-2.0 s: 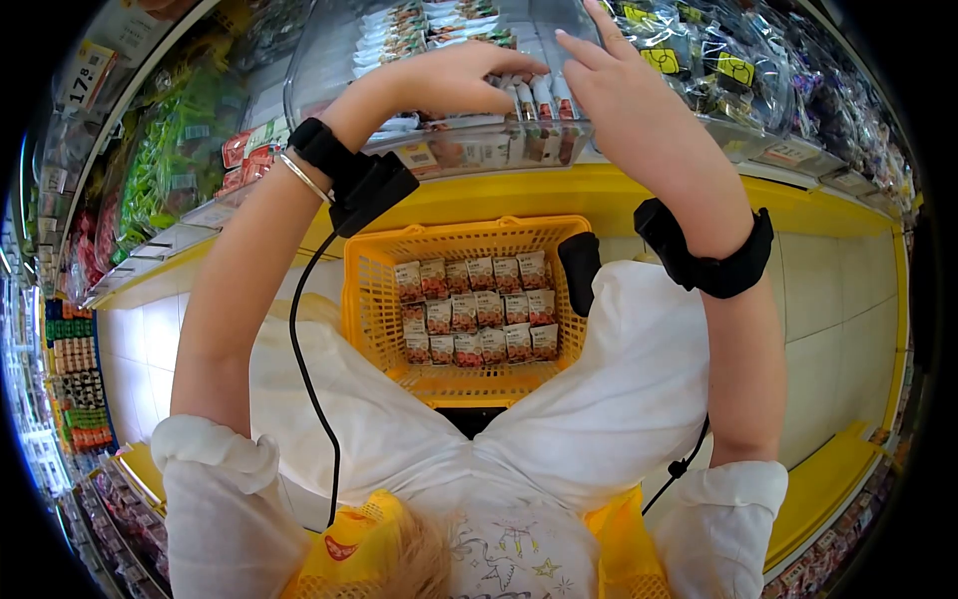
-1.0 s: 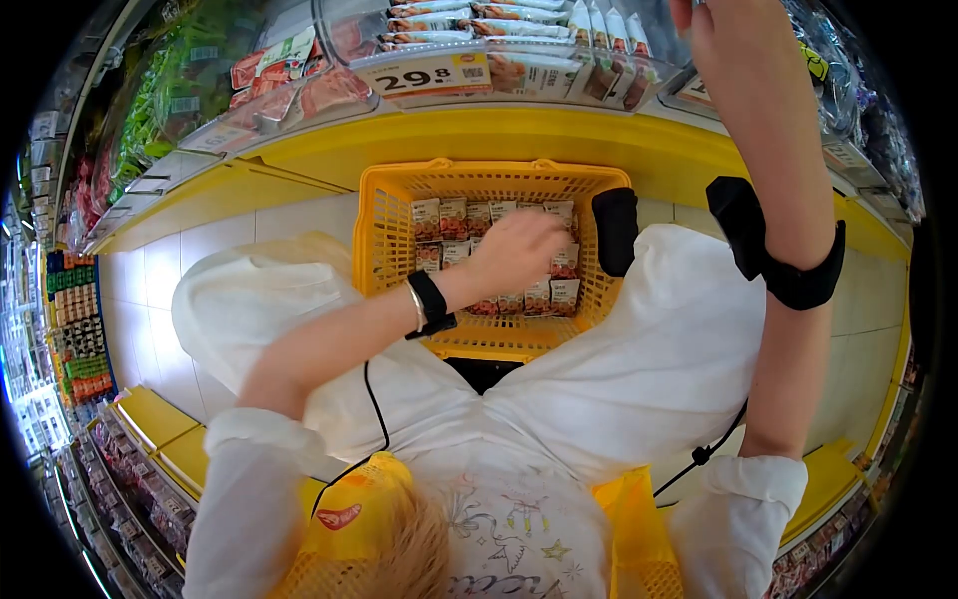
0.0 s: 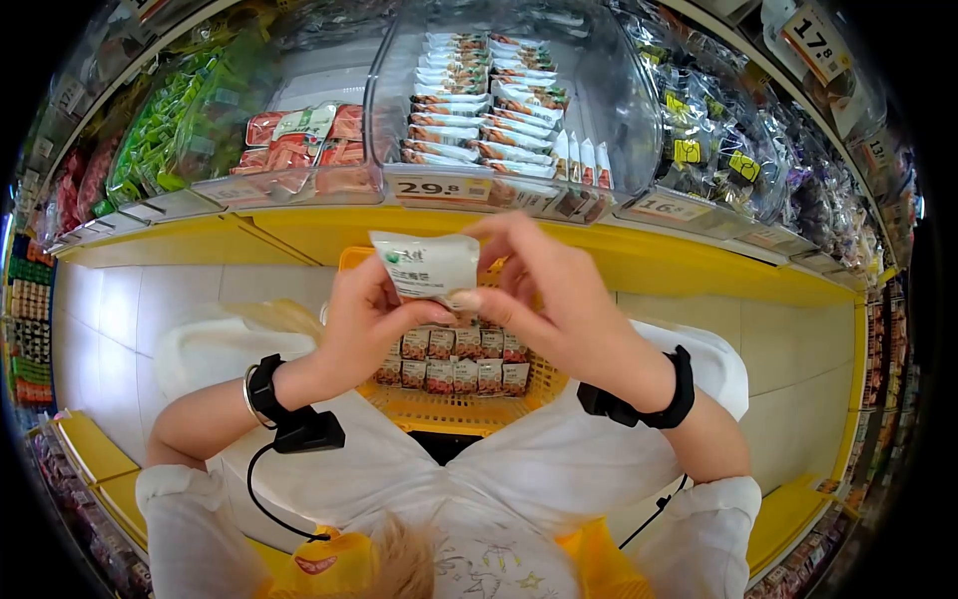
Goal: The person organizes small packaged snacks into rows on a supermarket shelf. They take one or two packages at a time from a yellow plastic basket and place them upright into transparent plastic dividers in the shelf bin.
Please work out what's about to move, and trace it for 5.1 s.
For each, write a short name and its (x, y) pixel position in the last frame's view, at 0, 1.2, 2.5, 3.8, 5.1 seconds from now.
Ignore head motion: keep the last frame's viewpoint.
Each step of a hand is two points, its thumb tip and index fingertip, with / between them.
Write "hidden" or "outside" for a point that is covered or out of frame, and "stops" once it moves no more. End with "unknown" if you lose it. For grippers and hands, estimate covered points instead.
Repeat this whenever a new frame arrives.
small white snack packet: (427, 267) (561, 106) (564, 111) (539, 117) hidden
small white snack packet: hidden hidden hidden (468, 334) (582, 66)
left hand: (449, 306)/(451, 262) (408, 341)/(430, 313) (389, 328)/(381, 333) (476, 336)/(460, 333) (399, 300)/(412, 295)
right hand: (477, 280)/(488, 240) (553, 89)/(576, 109) (597, 134)/(590, 126) (662, 181)/(648, 164) (583, 76)/(598, 85)

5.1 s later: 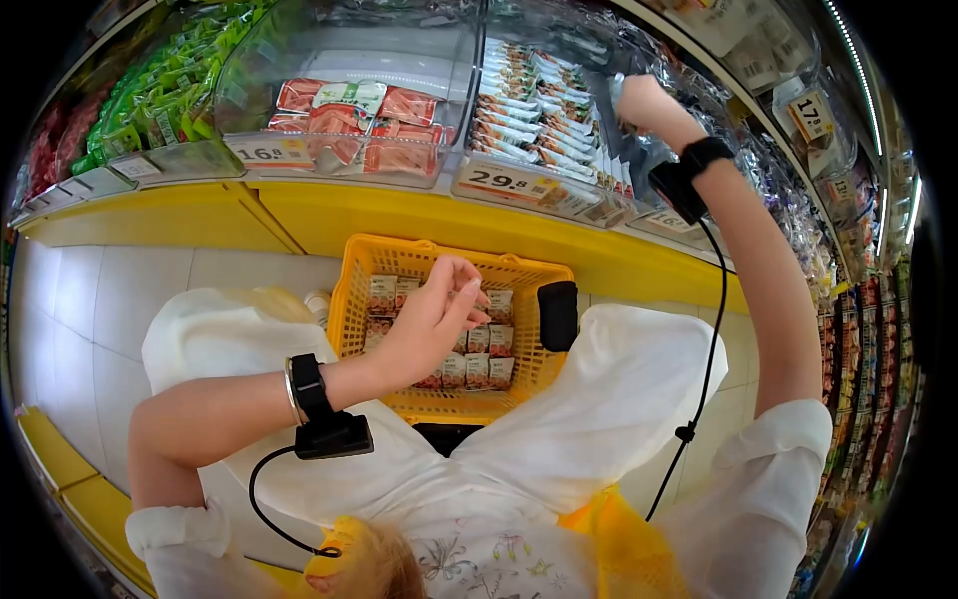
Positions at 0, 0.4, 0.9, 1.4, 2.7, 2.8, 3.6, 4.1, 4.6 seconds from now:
small white snack packet: (618, 96) (598, 128) (607, 138) (610, 143) hidden hidden hidden hidden hidden
small white snack packet: hidden hidden hidden (394, 332) (674, 110) (656, 115) (610, 126) (611, 133) (616, 134)
left hand: (473, 282)/(477, 279) (452, 324)/(448, 317) (357, 314)/(351, 313) (419, 337)/(393, 309) (601, 146)/(617, 136) (615, 144)/(633, 139) (586, 160)/(600, 152) (435, 305)/(449, 299) (365, 309)/(374, 303)
right hand: (618, 104)/(628, 114) (615, 147)/(619, 138) (623, 147)/(616, 142) (625, 148)/(618, 136) (667, 103)/(680, 95) (651, 96)/(661, 89) (615, 132)/(621, 126) (608, 122)/(611, 134) (625, 97)/(625, 74)

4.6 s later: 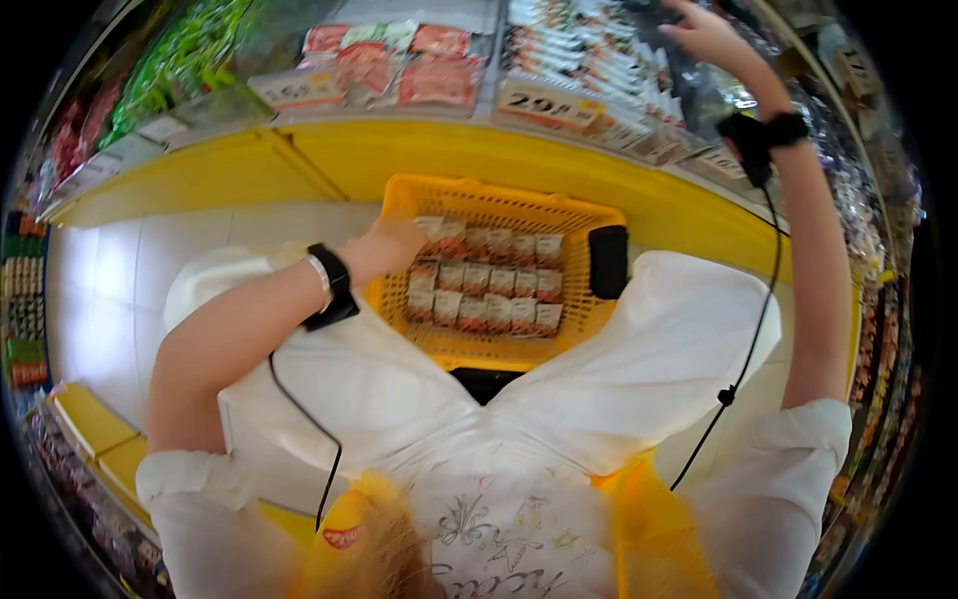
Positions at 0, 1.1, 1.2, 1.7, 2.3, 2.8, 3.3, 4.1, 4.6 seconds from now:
small white snack packet: hidden (484, 279) (533, 277) (660, 192) (666, 8) (662, 50) (647, 49) (656, 64) (653, 63)
left hand: (405, 248)/(415, 242) (479, 289)/(469, 285) (526, 284)/(526, 276) (617, 155)/(663, 91) unknown
right hand: (669, 28)/(668, 7) (681, 161)/(676, 142) (664, 172)/(658, 151) (681, 112)/(631, 129) (671, 18)/(673, 16) (673, 53)/(679, 53) (665, 53)/(669, 54) (669, 66)/(681, 79) (659, 62)/(668, 74)

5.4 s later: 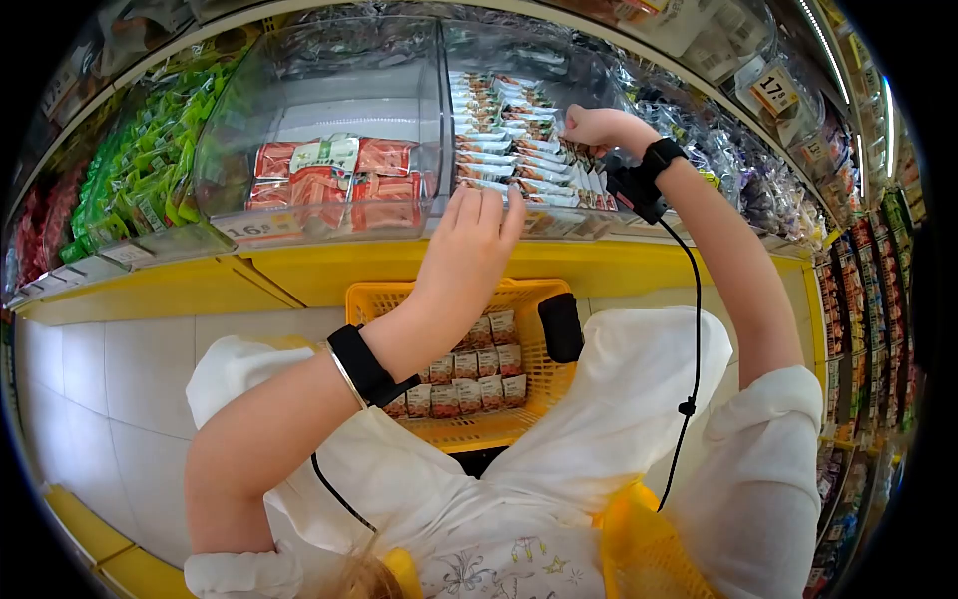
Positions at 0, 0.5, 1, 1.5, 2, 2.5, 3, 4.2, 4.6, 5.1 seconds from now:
small white snack packet: (566, 129) (560, 123) (561, 126) (590, 150) stops
small white snack packet: hidden hidden hidden hidden (383, 328) (427, 334) (538, 125) (578, 99) (568, 116) (568, 116)
left hand: (486, 234)/(514, 188) (484, 227)/(510, 184) (487, 213)/(509, 178) (505, 307)/(541, 299) (416, 337)/(400, 326) (445, 341)/(426, 331) (613, 145)/(595, 134) (633, 124)/(625, 109) (474, 348)/(471, 346) (468, 320)/(435, 317)
right hand: (559, 132)/(573, 122) (559, 132)/(572, 104) (554, 132)/(555, 111) (565, 200)/(554, 176) (625, 236)/(622, 216) (630, 280)/(622, 257) (664, 274)/(673, 265) (644, 209)/(646, 207) (630, 222)/(630, 219) (616, 223)/(620, 219)

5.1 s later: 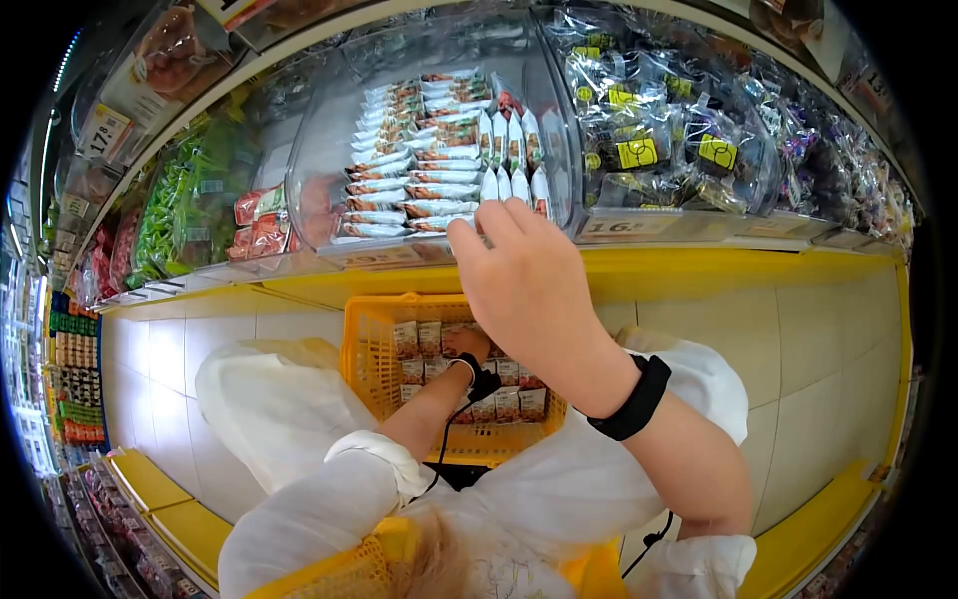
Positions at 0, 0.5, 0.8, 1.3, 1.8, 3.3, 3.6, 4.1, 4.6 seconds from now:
small white snack packet: hidden hidden (483, 335) (478, 143) (481, 81) (523, 92) (518, 90) (508, 87) (508, 87)
small white snack packet: hidden hidden hidden hidden hidden hidden hidden (431, 334) (505, 393)
left hand: (487, 327)/(455, 322) (494, 329)/(476, 326) (489, 338)/(470, 324) (478, 150)/(469, 134) (500, 63)/(480, 65) (543, 97)/(550, 70) (500, 404)/(513, 398) (458, 343)/(436, 329) (507, 412)/(488, 411)
right hand: (481, 251)/(478, 246) (460, 255)/(455, 246) (469, 232)/(459, 220) (578, 97)/(571, 81) (636, 114)/(631, 85) (612, 154)/(597, 139) (560, 191)/(542, 173) (524, 189)/(508, 179) (508, 200)/(501, 195)

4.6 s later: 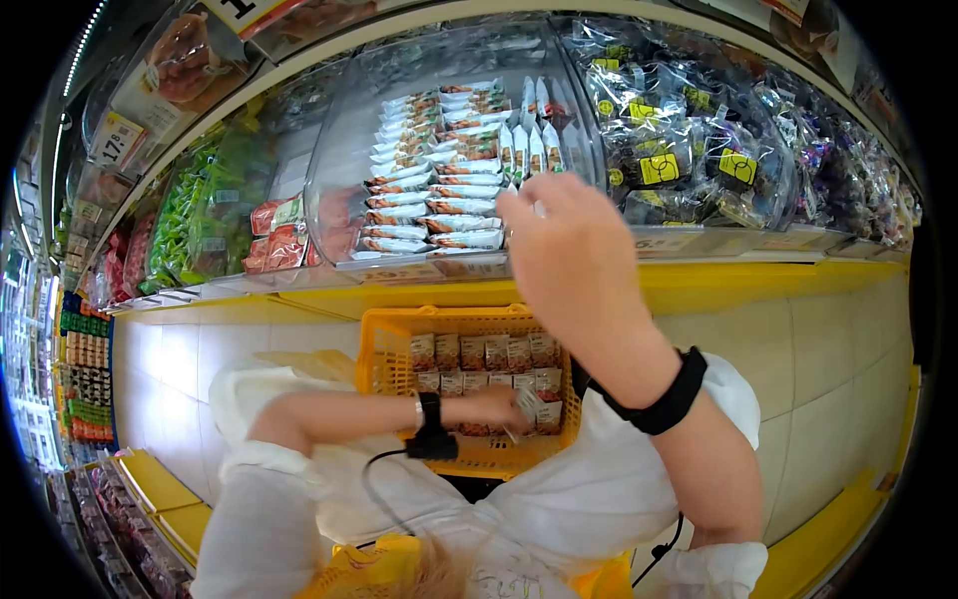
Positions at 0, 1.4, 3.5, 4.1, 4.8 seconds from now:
small white snack packet: (522, 407) (513, 102) stops
small white snack packet: hidden hidden (531, 417) (499, 51) (487, 69)
left hand: (524, 427)/(505, 425) (514, 82)/(499, 74) (504, 425)/(506, 417) (514, 63)/(499, 83) (489, 78)/(485, 92)
right hand: (533, 219)/(526, 214) (690, 195)/(685, 183) (575, 140)/(565, 134) (627, 127)/(610, 123) (618, 130)/(603, 129)

